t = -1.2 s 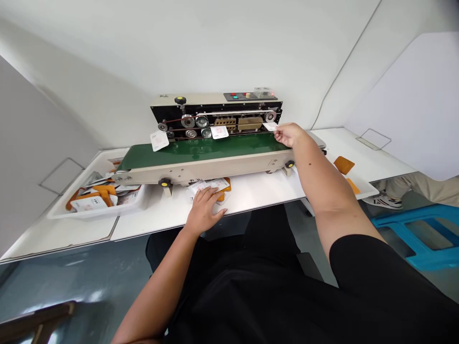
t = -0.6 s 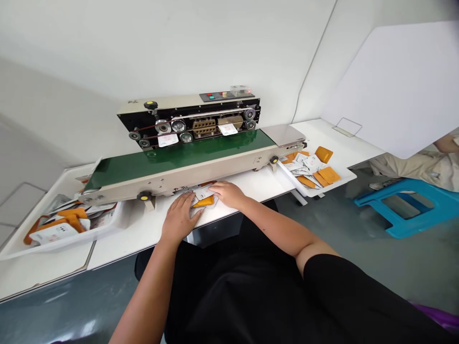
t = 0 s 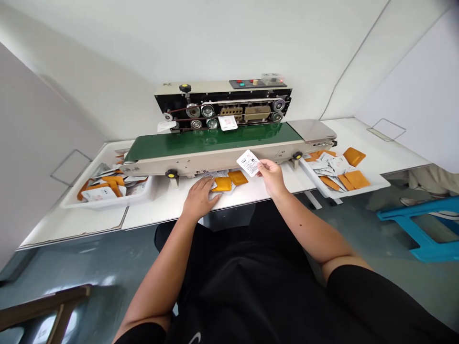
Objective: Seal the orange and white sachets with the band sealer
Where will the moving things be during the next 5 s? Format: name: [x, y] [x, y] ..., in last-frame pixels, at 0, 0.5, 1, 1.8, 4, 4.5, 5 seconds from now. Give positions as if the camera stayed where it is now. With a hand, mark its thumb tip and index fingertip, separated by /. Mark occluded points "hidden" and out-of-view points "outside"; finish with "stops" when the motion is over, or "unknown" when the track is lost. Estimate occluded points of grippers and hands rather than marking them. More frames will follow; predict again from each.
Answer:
white sachet: [248, 162] [303, 109] [277, 114] [247, 119] [247, 119] hidden hidden
orange sachet: [238, 178] [238, 178] [238, 178] [243, 192] [278, 116] [261, 117] [261, 117]
orange sachet: [222, 184] [222, 184] [222, 184] [222, 184] [222, 184] [223, 185] [234, 194]
right hand: [257, 164]/[255, 164] [306, 115]/[308, 114] [280, 117]/[283, 112] [243, 205]/[235, 190] [282, 107]/[286, 106] [231, 197]/[226, 181] [240, 196]/[235, 194]

